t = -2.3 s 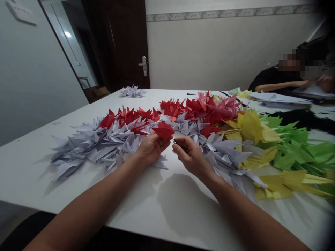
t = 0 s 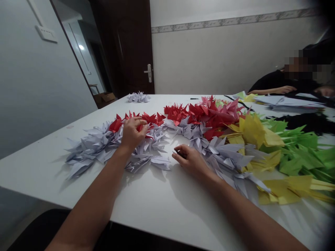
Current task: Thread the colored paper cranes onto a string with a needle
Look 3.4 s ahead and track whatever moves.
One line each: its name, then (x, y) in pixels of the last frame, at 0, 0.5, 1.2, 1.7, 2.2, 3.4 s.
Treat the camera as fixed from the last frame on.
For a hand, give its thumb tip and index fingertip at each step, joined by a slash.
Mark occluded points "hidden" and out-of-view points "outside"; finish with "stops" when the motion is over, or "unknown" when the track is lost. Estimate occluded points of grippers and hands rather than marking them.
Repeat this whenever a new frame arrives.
red paper crane: (142, 126) (133, 118) (120, 107) (113, 127) (113, 124) hidden

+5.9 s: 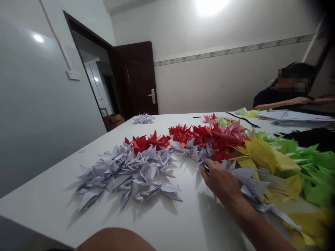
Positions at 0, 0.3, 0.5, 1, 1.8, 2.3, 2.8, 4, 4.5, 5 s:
black-handled needle tool: (206, 168) (208, 168) (206, 169) (207, 168) (204, 185) (202, 198) (191, 176) (202, 191) (194, 190) (201, 175)
white paper crane: hidden hidden hidden (189, 160) (180, 167) (178, 167) (182, 171) (168, 164) (174, 169) (166, 161)
right hand: (204, 168)/(204, 166) (207, 170)/(209, 171) (209, 171)/(207, 172) (202, 165)/(196, 159) (187, 173)/(189, 176) (184, 177)/(180, 175) (186, 179)/(183, 178) (186, 174)/(185, 171) (184, 177)/(181, 175) (191, 173)/(190, 168)

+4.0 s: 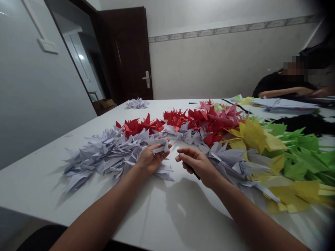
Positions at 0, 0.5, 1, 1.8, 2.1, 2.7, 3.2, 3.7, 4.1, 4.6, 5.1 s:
black-handled needle tool: (193, 171) (185, 170) (192, 156) (196, 149) (188, 157) (182, 154) (189, 171) (192, 166) (189, 169) (182, 159) (196, 164)
white paper crane: (160, 146) (166, 151) (157, 143) hidden hidden hidden hidden hidden hidden hidden hidden
white paper crane: hidden hidden hidden (180, 141) (174, 143) (173, 141) (178, 153) (170, 135) (168, 136) (171, 137) (157, 129)
left hand: (164, 144)/(165, 139) (170, 148)/(172, 141) (154, 148)/(163, 137) (170, 152)/(171, 137) (172, 152)/(172, 137) (164, 153)/(170, 147) (167, 154)/(175, 153) (168, 144)/(166, 142) (171, 143)/(168, 142) (173, 146)/(170, 145) (156, 135)/(152, 127)
right hand: (178, 155)/(177, 153) (175, 158)/(173, 156) (183, 155)/(182, 151) (187, 144)/(188, 141) (178, 153)/(176, 152) (174, 153)/(174, 154) (176, 151)/(179, 156) (182, 147)/(182, 149) (176, 152)/(175, 153) (176, 153)/(176, 154) (186, 144)/(187, 146)

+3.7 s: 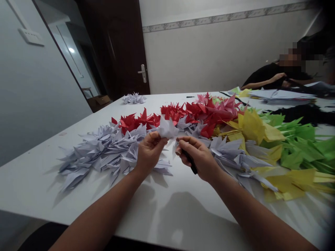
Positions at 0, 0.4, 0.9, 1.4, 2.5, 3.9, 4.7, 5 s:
black-handled needle tool: (190, 160) (186, 163) (179, 153) (194, 158) (189, 146) (183, 148) (181, 146) (178, 145)
white paper crane: (167, 129) (165, 130) (168, 131) (153, 124) hidden hidden hidden hidden
white paper crane: hidden hidden hidden (177, 145) (172, 138) (167, 134) (166, 138) (167, 140)
left hand: (165, 139)/(163, 137) (168, 138)/(165, 137) (170, 140)/(167, 139) (152, 130)/(148, 122) (166, 148)/(170, 129) (159, 142)/(162, 130) (159, 142)/(159, 139) (159, 142)/(161, 139)
right hand: (179, 141)/(179, 143) (173, 147)/(172, 147) (173, 147)/(173, 148) (184, 138)/(185, 140) (179, 144)/(174, 137) (173, 149)/(172, 147) (175, 148)/(169, 139) (174, 148)/(167, 139)

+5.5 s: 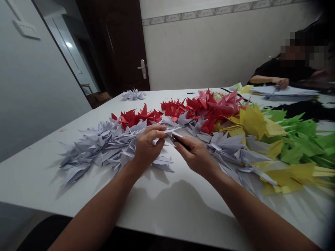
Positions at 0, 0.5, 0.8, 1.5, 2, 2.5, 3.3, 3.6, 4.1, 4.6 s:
black-handled needle tool: (182, 143) (182, 141) (182, 143) (181, 143) (178, 141) (180, 139) (178, 145) (180, 146) (204, 135) (199, 140)
white paper crane: (170, 132) (170, 132) (171, 133) (172, 134) (170, 133) (167, 126) (161, 127) (160, 125) hidden hidden
left hand: (162, 137)/(166, 138) (161, 137)/(166, 138) (162, 137)/(166, 139) (163, 138)/(168, 140) (164, 137)/(167, 137) (165, 136)/(163, 133) (164, 131)/(157, 127) (161, 131)/(157, 124) (149, 135)/(158, 129) (164, 140)/(172, 137)
right hand: (175, 143)/(170, 146) (174, 142)/(167, 143) (173, 143)/(170, 148) (173, 143)/(171, 149) (174, 140)/(168, 140) (175, 140)/(170, 137) (172, 146)/(166, 141) (172, 148)/(168, 143) (197, 139)/(199, 136) (198, 141)/(195, 142)

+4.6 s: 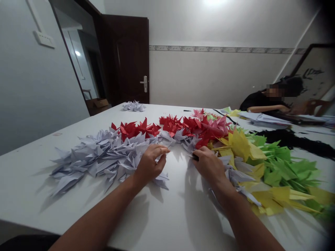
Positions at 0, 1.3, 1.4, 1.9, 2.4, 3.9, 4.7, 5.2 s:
black-handled needle tool: (195, 157) (176, 158) (176, 158) (177, 159) (181, 159) (226, 149) (200, 154) (195, 154)
white paper crane: (191, 149) (168, 151) (167, 150) (172, 153) (161, 146) hidden hidden hidden
white paper crane: hidden hidden hidden hidden hidden hidden (185, 149) (169, 147)
left hand: (164, 155)/(171, 152) (169, 152)/(168, 147) (167, 151)/(166, 146) (171, 156)/(171, 149) (165, 147)/(164, 146) (150, 145)/(157, 141) (174, 159)/(172, 144) (167, 154)/(167, 146)
right hand: (194, 158)/(191, 158) (175, 160)/(174, 168) (174, 161)/(174, 168) (175, 161)/(178, 170) (174, 160)/(172, 165) (215, 152)/(221, 154) (189, 153)/(189, 154) (191, 147)/(184, 148)

